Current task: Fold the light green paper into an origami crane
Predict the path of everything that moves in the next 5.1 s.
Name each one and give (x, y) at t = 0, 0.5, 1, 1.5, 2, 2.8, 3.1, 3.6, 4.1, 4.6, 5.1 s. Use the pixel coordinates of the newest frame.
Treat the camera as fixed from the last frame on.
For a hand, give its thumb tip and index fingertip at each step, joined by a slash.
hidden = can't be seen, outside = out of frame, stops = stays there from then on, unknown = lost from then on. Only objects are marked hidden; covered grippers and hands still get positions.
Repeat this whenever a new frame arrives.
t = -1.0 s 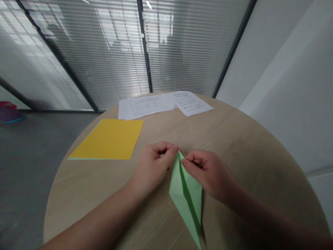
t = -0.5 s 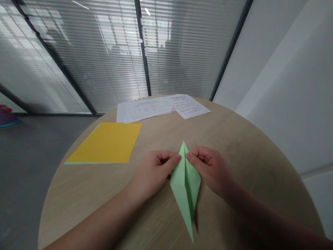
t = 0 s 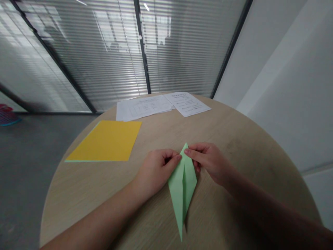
light green folded origami paper: (183, 183) (184, 179) (188, 174) (188, 173) (185, 181) (179, 176) (177, 178) (174, 178) (176, 179) (182, 164) (184, 172)
left hand: (181, 156)/(181, 169) (181, 160)/(183, 156) (191, 188)/(197, 180) (195, 188)/(196, 178) (181, 155)/(186, 154) (177, 149)/(181, 146) (178, 150)/(182, 147) (178, 151)/(183, 149) (178, 150)/(182, 146) (195, 183)/(197, 170) (198, 188)/(190, 162)
right hand: (182, 152)/(185, 159) (185, 147)/(188, 156) (187, 147)/(188, 150) (189, 147)/(188, 148) (185, 148)/(183, 152) (184, 149)/(178, 146) (184, 150)/(177, 147) (183, 148)/(183, 157) (184, 147)/(184, 155) (186, 145)/(188, 153) (186, 146)/(189, 155)

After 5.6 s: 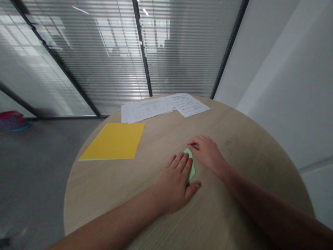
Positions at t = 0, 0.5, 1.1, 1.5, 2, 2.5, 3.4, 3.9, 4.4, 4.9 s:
light green folded origami paper: (186, 167) (187, 167) (183, 170) (182, 172) (183, 172) (188, 171) (186, 168) (185, 166) (183, 166) (180, 171)
left hand: (201, 186)/(192, 160) (198, 183)/(193, 161) (187, 212)/(184, 174) outside/(181, 206) (166, 210)/(179, 205) (184, 173)/(189, 166) (183, 170)/(188, 159) (183, 170)/(189, 159) (174, 154)/(173, 143) (172, 155)/(172, 150)
right hand: (190, 145)/(189, 146) (194, 149)/(186, 147) (191, 171)/(186, 152) (192, 171)/(186, 152) (192, 171)/(183, 153) (196, 171)/(196, 169) (202, 184)/(199, 189) (197, 189)/(190, 183) (203, 173)/(202, 175) (181, 161)/(181, 156)

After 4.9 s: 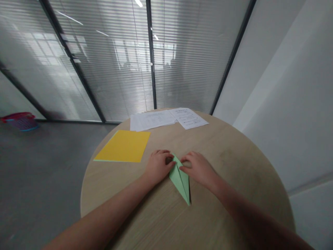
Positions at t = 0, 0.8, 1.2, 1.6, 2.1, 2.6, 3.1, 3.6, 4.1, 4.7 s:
light green folded origami paper: (180, 177) (180, 174) (182, 169) (181, 170) (186, 173) (186, 174) (187, 177) (190, 180) (193, 176) (196, 173)
left hand: (173, 162)/(173, 157) (174, 159)/(175, 157) (175, 150)/(176, 147) (181, 154)/(181, 156) (184, 155)/(183, 159) (183, 154)/(183, 160) (186, 158)/(185, 163) (188, 160)/(188, 165) (189, 167)/(186, 171) (188, 169)/(186, 173)
right hand: (181, 167)/(182, 164) (181, 169)/(181, 160) (183, 161)/(185, 161) (183, 163)/(187, 161) (185, 154)/(189, 158) (186, 155)/(190, 159) (184, 155)/(185, 162) (185, 155)/(186, 161) (190, 152)/(192, 159) (195, 148)/(196, 154)

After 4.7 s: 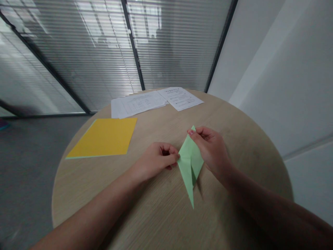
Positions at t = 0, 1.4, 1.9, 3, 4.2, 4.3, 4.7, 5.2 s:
light green folded origami paper: (190, 160) (186, 150) (185, 141) (175, 143) (170, 142) stops
left hand: (181, 157)/(178, 161) (189, 160)/(187, 168) (191, 164)/(186, 172) (173, 142)/(169, 135) (171, 140)/(171, 144) stops
right hand: (187, 132)/(189, 139) (194, 125)/(192, 131) (189, 128)/(185, 134) (178, 141)/(179, 136) (181, 141)/(176, 132) (181, 140)/(176, 132) (182, 140)/(178, 133) (180, 142)/(175, 134)

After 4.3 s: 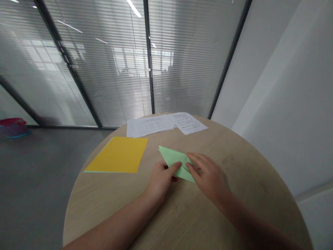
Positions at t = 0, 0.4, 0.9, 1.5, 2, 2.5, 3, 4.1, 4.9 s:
left hand: (181, 162)/(181, 166) (181, 163)/(182, 166) (182, 163)/(181, 166) (179, 160)/(179, 164) (178, 161)/(179, 163) (182, 165)/(180, 167) (178, 162)/(178, 162) (185, 169)/(181, 164) (183, 165)/(179, 167)
right hand: (190, 163)/(186, 155) (191, 163)/(187, 156) (190, 165)/(185, 157) (188, 169)/(181, 156) (189, 168)/(180, 158) (184, 170)/(189, 172) (186, 172)/(184, 169) (184, 171)/(188, 171) (184, 173)/(187, 170)

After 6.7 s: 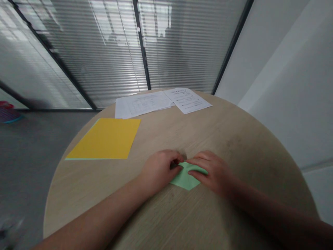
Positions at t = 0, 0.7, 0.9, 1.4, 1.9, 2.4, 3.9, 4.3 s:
light green folded origami paper: (187, 175) (189, 175) (190, 177) (192, 177) (193, 178) (193, 177) (191, 166) (194, 173)
left hand: (177, 168)/(183, 167) (179, 169)/(183, 174) (185, 174)/(186, 175) (189, 178)/(188, 184) (185, 180)/(188, 180) (185, 183)/(186, 180) (194, 191)/(195, 186) (187, 176)/(193, 174)
right hand: (189, 171)/(185, 164) (197, 168)/(194, 173) (197, 169)/(194, 174) (196, 172)/(192, 174) (196, 173)/(193, 176) (193, 172)/(193, 175) (198, 162)/(197, 164) (192, 167)/(186, 156)

